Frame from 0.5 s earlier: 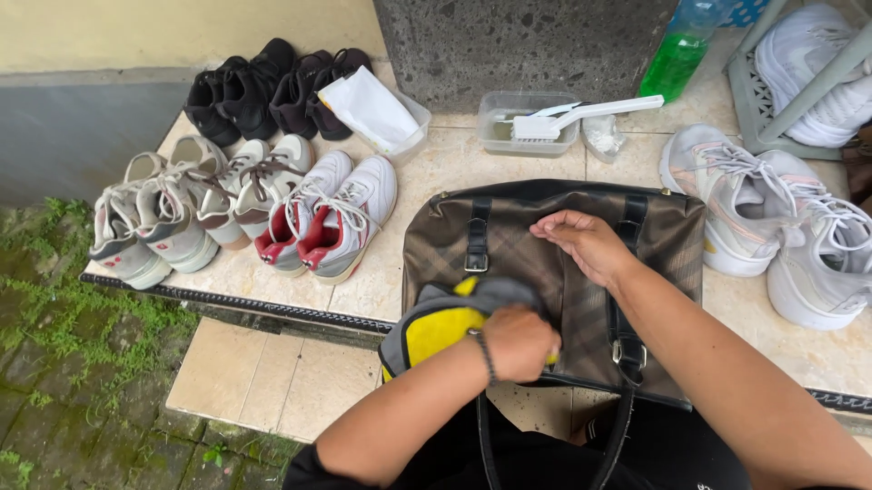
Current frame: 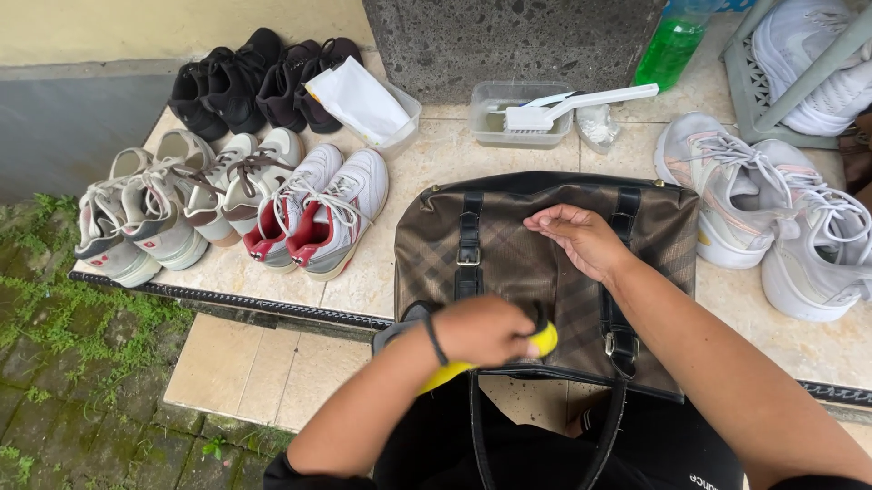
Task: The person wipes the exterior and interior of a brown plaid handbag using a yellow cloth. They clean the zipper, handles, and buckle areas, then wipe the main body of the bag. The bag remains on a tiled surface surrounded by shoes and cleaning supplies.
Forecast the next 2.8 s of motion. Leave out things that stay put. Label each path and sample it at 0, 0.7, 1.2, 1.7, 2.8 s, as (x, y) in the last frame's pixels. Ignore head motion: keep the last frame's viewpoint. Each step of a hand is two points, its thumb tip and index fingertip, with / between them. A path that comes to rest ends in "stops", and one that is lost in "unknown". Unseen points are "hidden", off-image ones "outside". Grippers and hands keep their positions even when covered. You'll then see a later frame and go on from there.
yellow and gray cloth: (456, 348) (464, 348) (470, 313) (461, 305) (451, 323)
left hand: (533, 347)/(518, 356) (525, 322)/(553, 345) (514, 229)/(527, 225) (539, 249)/(540, 240) (538, 318)/(551, 325)
right hand: (541, 221)/(531, 218) (590, 220)/(582, 219) (617, 220)/(609, 220) (566, 278)/(577, 257) (565, 275)/(573, 262)

